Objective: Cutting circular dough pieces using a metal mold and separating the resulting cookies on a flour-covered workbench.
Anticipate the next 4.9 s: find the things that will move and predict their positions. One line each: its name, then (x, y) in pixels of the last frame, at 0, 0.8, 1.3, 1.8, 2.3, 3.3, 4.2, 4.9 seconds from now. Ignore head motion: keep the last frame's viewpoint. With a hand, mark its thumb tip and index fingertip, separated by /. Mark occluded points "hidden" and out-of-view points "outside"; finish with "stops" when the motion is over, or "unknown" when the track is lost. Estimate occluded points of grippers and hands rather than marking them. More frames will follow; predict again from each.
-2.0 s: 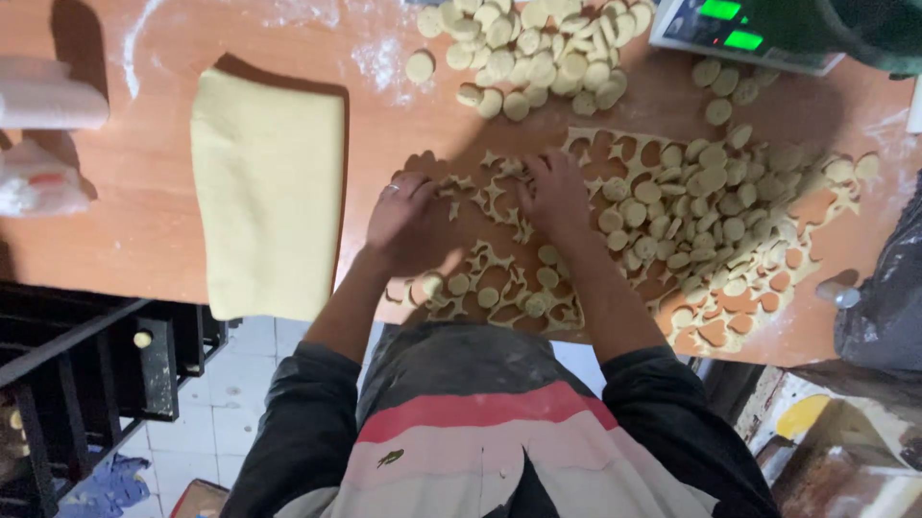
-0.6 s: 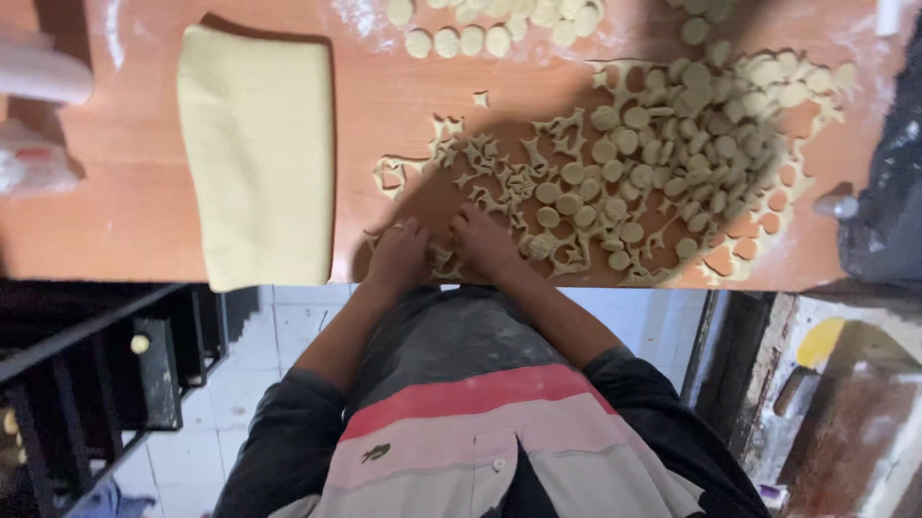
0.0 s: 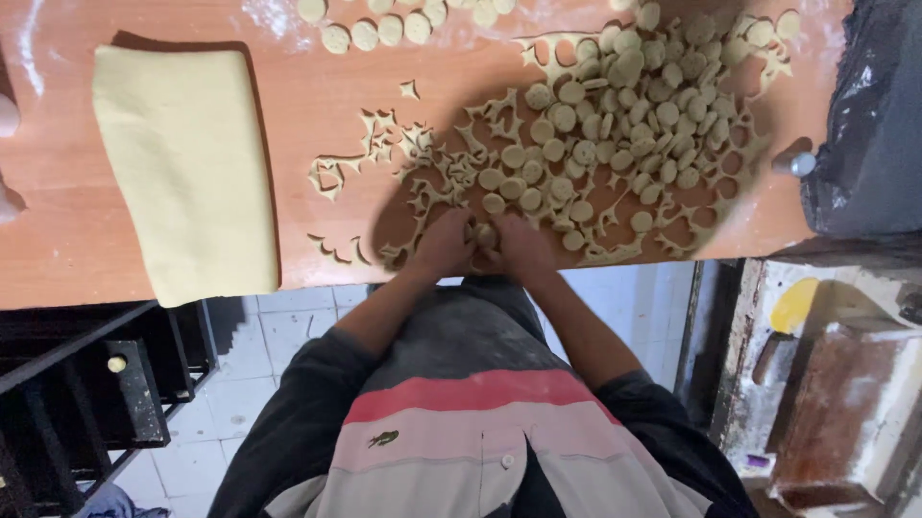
handful of round dough cookies: (484, 235) (485, 211) (368, 50) hidden hidden hidden hidden hidden
left hand: (473, 240)/(471, 219) (448, 214)/(463, 169) (459, 235)/(466, 224) (365, 22)/(362, 4) (478, 169)/(485, 148) (466, 192)/(478, 168) (444, 62)/(444, 36) (494, 128)/(490, 104)
right hand: (490, 251)/(495, 221) (478, 221)/(488, 187) (380, 76)/(363, 27) (504, 178)/(503, 150) (515, 164)/(506, 131) (478, 115)/(473, 93) (511, 91)/(511, 51) (513, 71)/(514, 51)

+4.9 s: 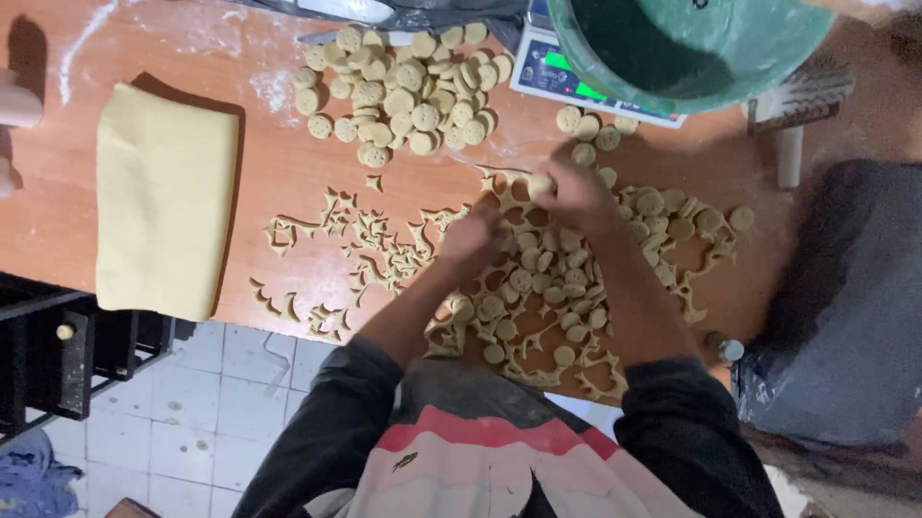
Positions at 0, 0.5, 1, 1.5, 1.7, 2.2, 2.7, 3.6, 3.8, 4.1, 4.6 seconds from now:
left hand: (503, 237)/(505, 215) (477, 158)/(468, 121) (535, 216)/(546, 193) (528, 191)/(537, 178) (528, 143)/(527, 131) (498, 251)/(503, 227) (499, 242)/(491, 237) (522, 300)/(543, 269) (514, 281)/(526, 266) (517, 283)/(530, 255) (516, 281)/(531, 264)
right hand: (530, 202)/(535, 185) (561, 228)/(571, 206) (570, 200)/(585, 186) (567, 209)/(566, 187) (582, 207)/(586, 205) (520, 266)/(520, 235) (531, 269)/(531, 263) (559, 205)/(574, 171) (542, 259)/(539, 246) (550, 260)/(546, 233) (557, 180)/(565, 162)

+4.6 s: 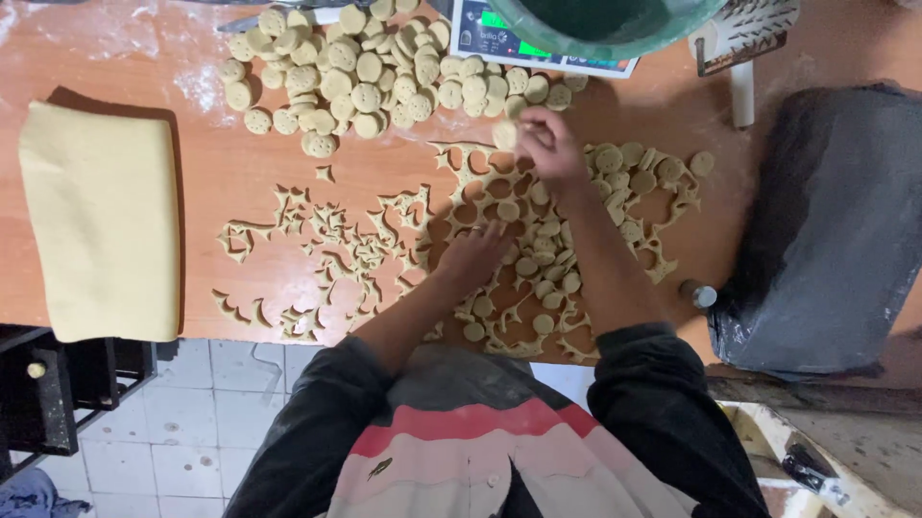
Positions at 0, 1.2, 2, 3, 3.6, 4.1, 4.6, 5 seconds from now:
perforated dough scrap sheet: (530, 259) (530, 259) (528, 248) (545, 281) (545, 281) (545, 281) (545, 281) (582, 278)
left hand: (488, 250)/(501, 230) (487, 95)/(475, 64) (449, 201)/(437, 186) (485, 262)/(494, 239) (508, 280)/(506, 264) (511, 273)/(518, 264) (503, 270)/(490, 249) (512, 230)/(500, 220)
right hand: (515, 141)/(522, 121) (545, 163)/(563, 148) (552, 183)/(555, 175) (509, 254)/(507, 219) (521, 234)/(518, 201) (553, 236)/(525, 230) (534, 253)/(533, 246) (560, 165)/(565, 129)

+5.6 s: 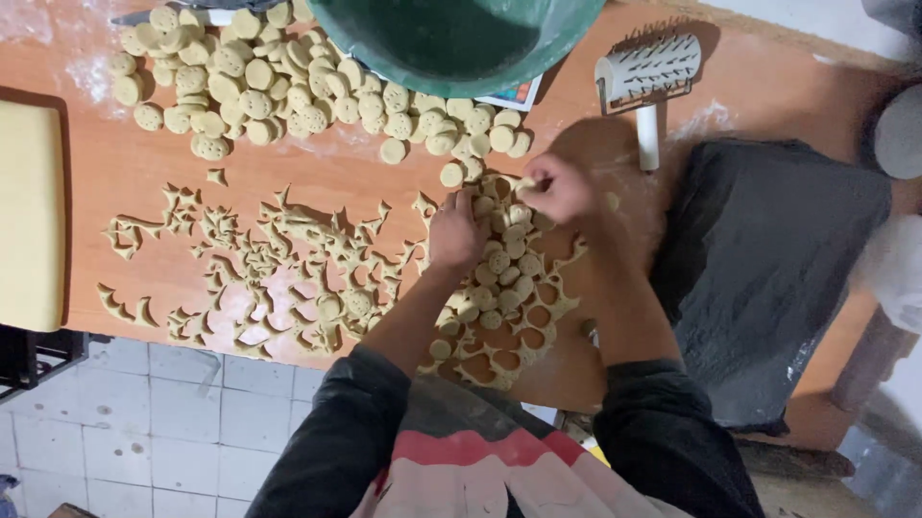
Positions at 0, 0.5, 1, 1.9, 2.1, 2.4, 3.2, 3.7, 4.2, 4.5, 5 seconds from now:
left hand: (486, 221)/(472, 195) (472, 194)/(467, 173) (471, 208)/(460, 202) (431, 239)/(423, 227) (477, 248)/(470, 215) (487, 246)/(479, 231) (463, 243)/(463, 226) (478, 252)/(470, 234) (461, 281)/(466, 243) (465, 293)/(466, 265) (544, 181)/(536, 157)
right hand: (524, 191)/(529, 170) (531, 218)/(525, 201) (529, 200)/(545, 159) (489, 229)/(491, 208) (491, 236)/(509, 224) (534, 221)/(534, 192) (514, 271)/(517, 247) (493, 308)/(495, 281) (525, 223)/(530, 200) (532, 197)/(528, 173) (543, 274)/(542, 254)

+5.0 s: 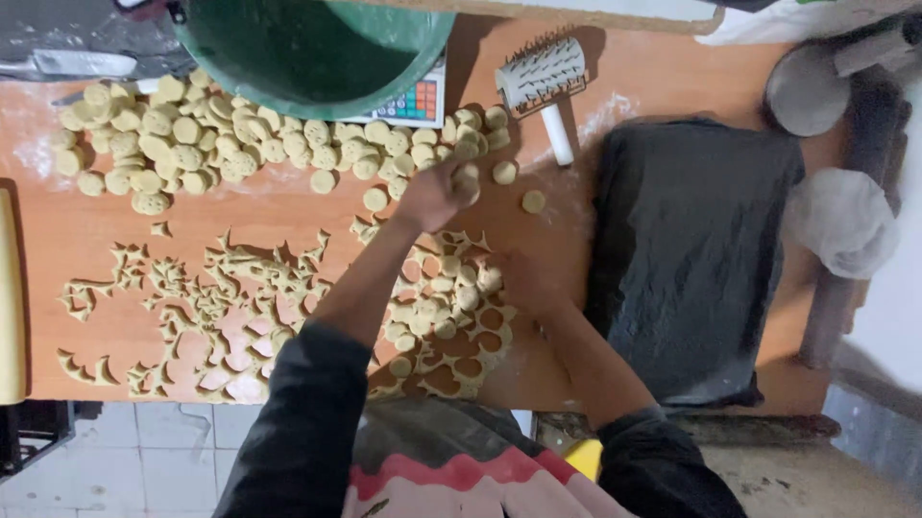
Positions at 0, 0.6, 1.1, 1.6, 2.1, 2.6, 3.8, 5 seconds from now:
perforated dough scrap sheet: (454, 309) (454, 309) (454, 309) (454, 309) (454, 309) (454, 309) (471, 300) (467, 309)
round dough cookie: (533, 201) (533, 201) (533, 201) (533, 201) (517, 190) (526, 210) stops
left hand: (472, 194)/(463, 173) (464, 304)/(465, 273) (461, 318)/(463, 276) (474, 300)/(473, 282) (473, 213)/(459, 176) (425, 324)/(423, 299) (426, 339)/(428, 327) (423, 376)/(423, 330)
right hand: (493, 284)/(489, 265) (498, 269)/(514, 259) (499, 261)/(508, 243) (533, 274)/(541, 257) (509, 217)/(532, 206) (447, 316)/(417, 292) (483, 356)/(485, 338) (486, 353)/(496, 332)

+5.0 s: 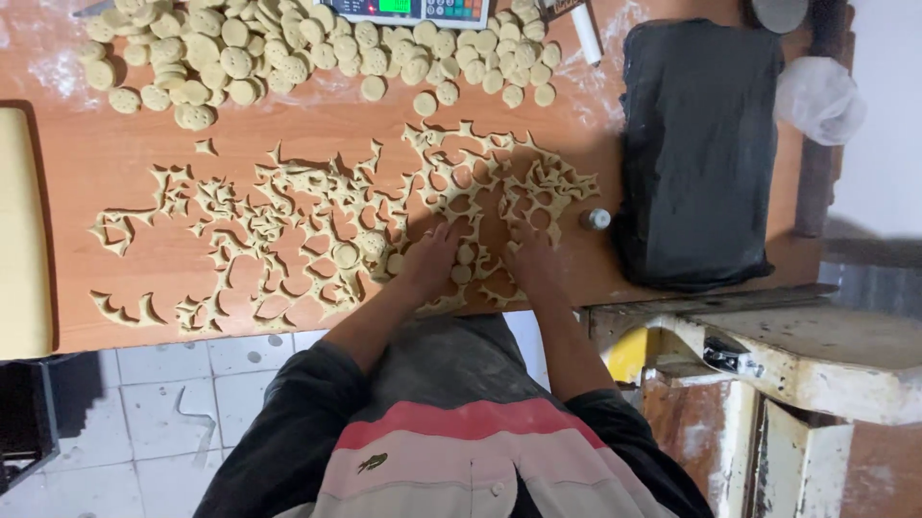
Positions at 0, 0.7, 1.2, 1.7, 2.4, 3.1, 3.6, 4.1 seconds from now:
handful of round dough cookies: hidden (459, 259) (398, 248) hidden hidden hidden (359, 249) (372, 254)
left hand: (453, 277)/(451, 231) (434, 259)/(434, 249) (402, 256)/(395, 250) (367, 252)/(374, 229) (382, 250)/(373, 232) (367, 240)/(371, 219) (363, 225)/(368, 214) (393, 277)/(390, 267)
right hand: (510, 246)/(517, 227) (464, 268)/(460, 242) (462, 263)/(456, 238) (466, 269)/(466, 246) (466, 55)/(451, 20) (452, 212)/(446, 193) (457, 265)/(465, 258) (416, 262)/(421, 246)

